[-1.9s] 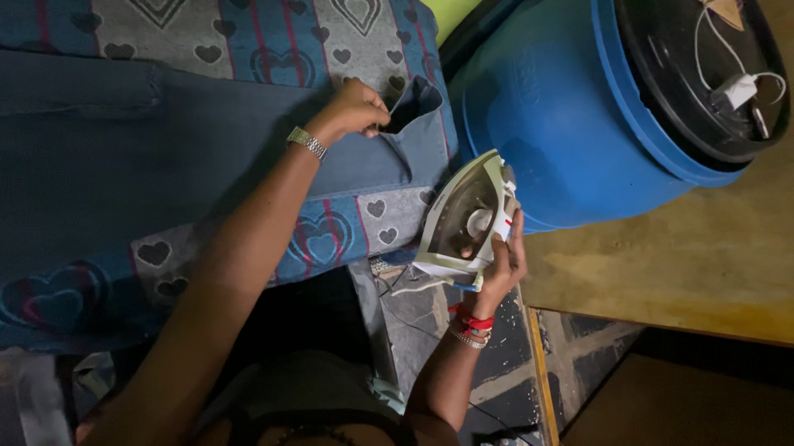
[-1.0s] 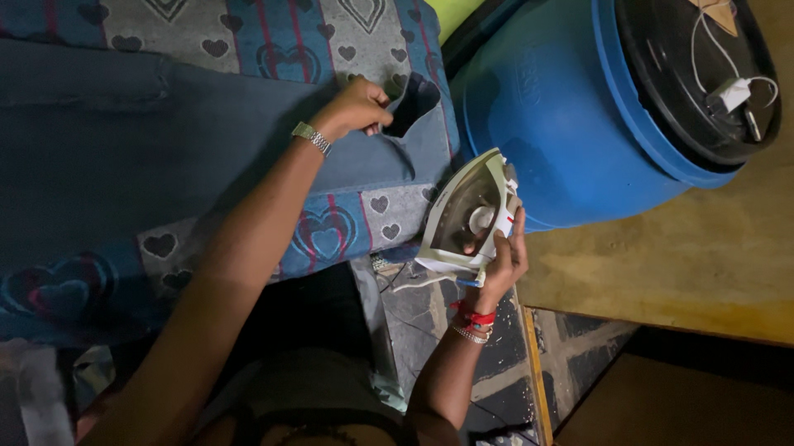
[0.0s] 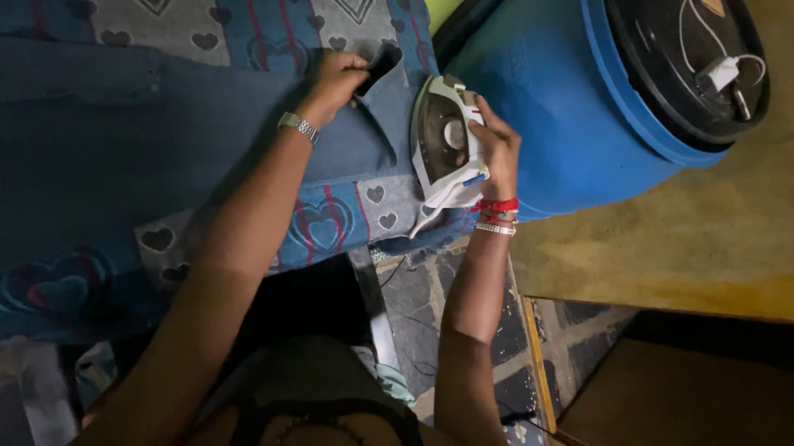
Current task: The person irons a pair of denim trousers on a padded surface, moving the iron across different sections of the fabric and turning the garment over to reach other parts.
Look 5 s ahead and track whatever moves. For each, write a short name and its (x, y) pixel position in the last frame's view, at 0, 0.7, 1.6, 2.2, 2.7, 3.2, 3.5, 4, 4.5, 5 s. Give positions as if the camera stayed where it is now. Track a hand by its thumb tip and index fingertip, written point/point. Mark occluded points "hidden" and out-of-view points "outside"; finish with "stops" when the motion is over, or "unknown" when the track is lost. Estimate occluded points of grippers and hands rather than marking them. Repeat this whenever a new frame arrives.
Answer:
white steam iron: (448, 144) (453, 141) (417, 138) (425, 135) (429, 186) (426, 167) (428, 193) (441, 178) (457, 226) (467, 228)
blue denim trousers: (184, 135) (184, 139) (179, 140) (180, 139) (183, 148) (182, 142) (181, 146) (174, 143) (177, 151) (177, 151)
left hand: (366, 74)/(372, 75) (348, 58)/(359, 53) (334, 48)/(346, 34) (351, 62)/(365, 62) (354, 64)/(367, 63) (362, 69)/(375, 67) (370, 80)/(382, 77) (373, 97)/(392, 82) (416, 165)/(418, 132) (420, 170)/(420, 163)
right hand: (472, 123)/(474, 97) (478, 120)/(481, 94) (436, 124)/(438, 95) (445, 115)/(447, 88) (452, 174)/(457, 146) (448, 150)/(452, 122) (450, 184)/(457, 157) (467, 166)/(473, 140) (482, 233)/(501, 203) (485, 236)/(511, 209)

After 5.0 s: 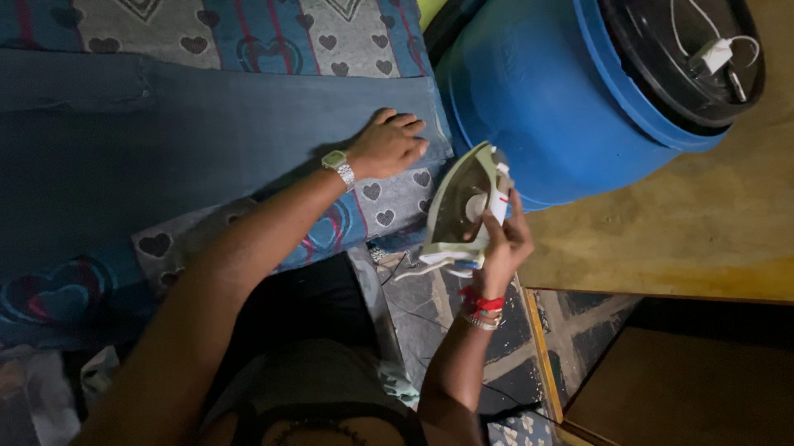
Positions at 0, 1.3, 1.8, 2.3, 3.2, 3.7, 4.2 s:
white steam iron: (468, 208) (443, 136) (444, 171) (448, 163) (453, 191) (453, 165) (450, 158)
left hand: (420, 153)/(420, 147) (395, 120)/(398, 89) (398, 122)/(396, 89) (399, 121)/(391, 84) (405, 139)/(406, 115) (408, 135)/(402, 100) (403, 138)/(407, 116)
right hand: (486, 216)/(512, 188) (464, 120)/(471, 89) (464, 162)/(476, 131) (468, 155)/(478, 124) (473, 185)/(483, 155) (478, 157)/(482, 133) (472, 145)/(481, 116)

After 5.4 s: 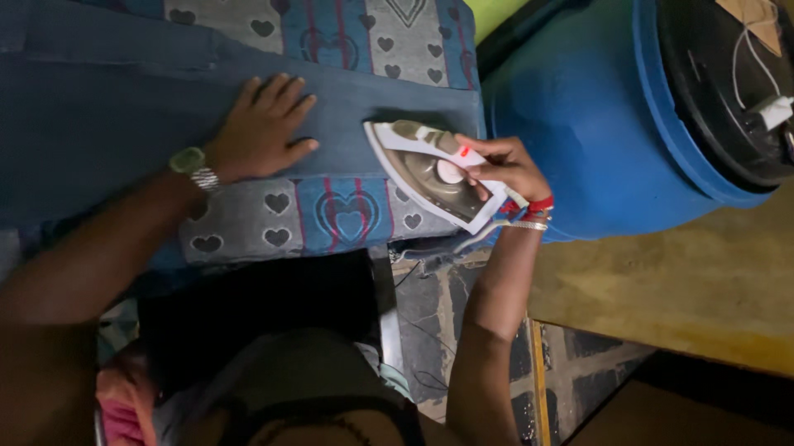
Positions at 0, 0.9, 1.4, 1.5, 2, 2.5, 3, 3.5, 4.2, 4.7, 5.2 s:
white steam iron: (440, 173) (288, 111) (277, 88) (282, 96) (273, 157) (284, 160) (294, 94) (363, 144) (407, 137) (434, 178) (458, 162)
left hand: (313, 147)/(309, 96) (223, 74)/(218, 46) (224, 73)/(218, 47) (225, 72)/(219, 47) (220, 69)/(214, 45) (216, 62)/(212, 43) (211, 61)/(207, 40) (308, 154)/(300, 103) (354, 127)/(349, 100) (378, 179)/(377, 144) (383, 182)/(376, 176)
right hand: (471, 174)/(459, 138) (296, 100)/(297, 47) (275, 64)/(279, 23) (285, 77)/(289, 32) (285, 162)/(280, 120) (296, 160)/(290, 109) (298, 79)/(301, 32) (381, 135)/(385, 96) (425, 124)/(434, 89) (454, 173)/(461, 137) (478, 148)/(486, 118)

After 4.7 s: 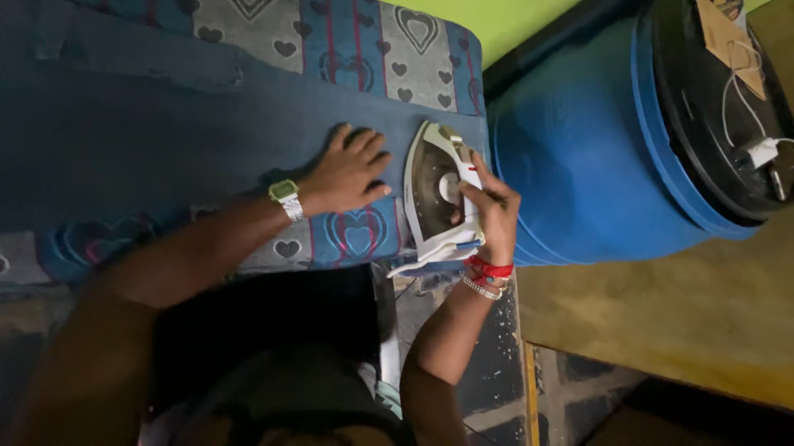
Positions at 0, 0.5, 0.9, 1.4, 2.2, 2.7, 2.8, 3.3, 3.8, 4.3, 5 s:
white steam iron: (443, 192) (467, 178) (476, 161) (487, 201) (489, 221) (496, 171) (495, 182) (482, 207) (463, 199) (479, 162) (500, 160)
left hand: (386, 190)/(387, 155) (391, 193)/(384, 187) (404, 171)/(389, 175) (421, 182)/(422, 149) (421, 195)/(427, 168) (430, 176)/(432, 157) (431, 175)/(431, 149) (418, 158)/(424, 128) (414, 150)/(423, 123) (413, 153)/(422, 127) (429, 168)/(428, 134)
right hand: (463, 189)/(471, 154) (488, 166)/(496, 138) (500, 148)/(510, 122) (509, 195)/(521, 168) (510, 219)/(523, 188) (519, 159)/(527, 134) (517, 173)/(525, 145) (506, 208)/(514, 176) (486, 196)/(489, 169) (500, 148)/(508, 122) (527, 144)/(535, 121)

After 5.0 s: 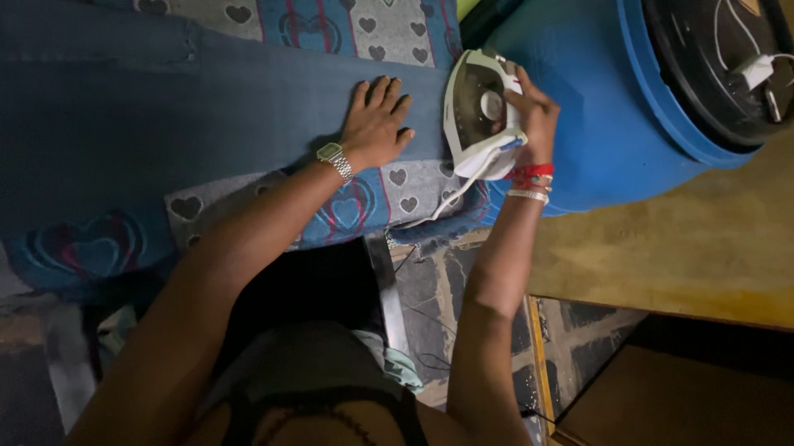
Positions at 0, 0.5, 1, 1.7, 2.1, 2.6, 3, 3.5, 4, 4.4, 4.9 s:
white steam iron: (483, 114) (489, 168) (426, 147) (321, 81) (275, 117) (261, 121) (245, 73) (255, 131) (274, 179) (259, 80) (338, 107)
left hand: (411, 134)/(406, 97) (404, 137)/(408, 97) (287, 107)/(284, 59) (192, 31)/(192, 19) (168, 33)/(174, 21) (168, 28)/(172, 21) (168, 21)/(174, 20) (169, 24)/(174, 24) (165, 21)/(172, 23) (160, 24)/(173, 15) (285, 100)/(272, 53)
right hand: (508, 93)/(515, 67) (518, 170)/(517, 137) (457, 145)/(440, 108) (333, 55)/(331, 12) (288, 104)/(281, 59) (266, 103)/(253, 53) (247, 44)/outside (268, 122)/(251, 73) (297, 183)/(279, 135) (258, 53)/(254, 7) (353, 89)/(354, 53)

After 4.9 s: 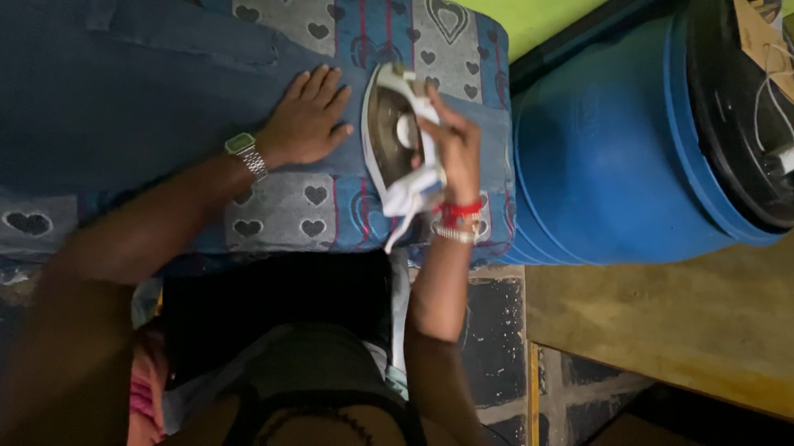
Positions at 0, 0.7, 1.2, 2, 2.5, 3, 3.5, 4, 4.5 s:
white steam iron: (402, 138) (454, 146) (487, 192) (508, 211) (517, 167) (534, 84) (515, 15) (515, 31) (513, 44)
left hand: (348, 120)/(346, 76) (350, 158)/(354, 112) (362, 166)/(355, 124) (420, 205)/(430, 171) (424, 206)/(435, 175) (428, 203)/(437, 173) (426, 204)/(438, 173) (425, 199)/(437, 169) (417, 192)/(424, 170)
right hand: (421, 124)/(427, 92) (476, 130)/(484, 103) (511, 175)/(520, 149) (531, 202)/(542, 178) (528, 155)/(535, 155) (538, 98)/(554, 91) (520, 30)/(537, 27) (503, 65)/(527, 56) (457, 174)/(479, 154)

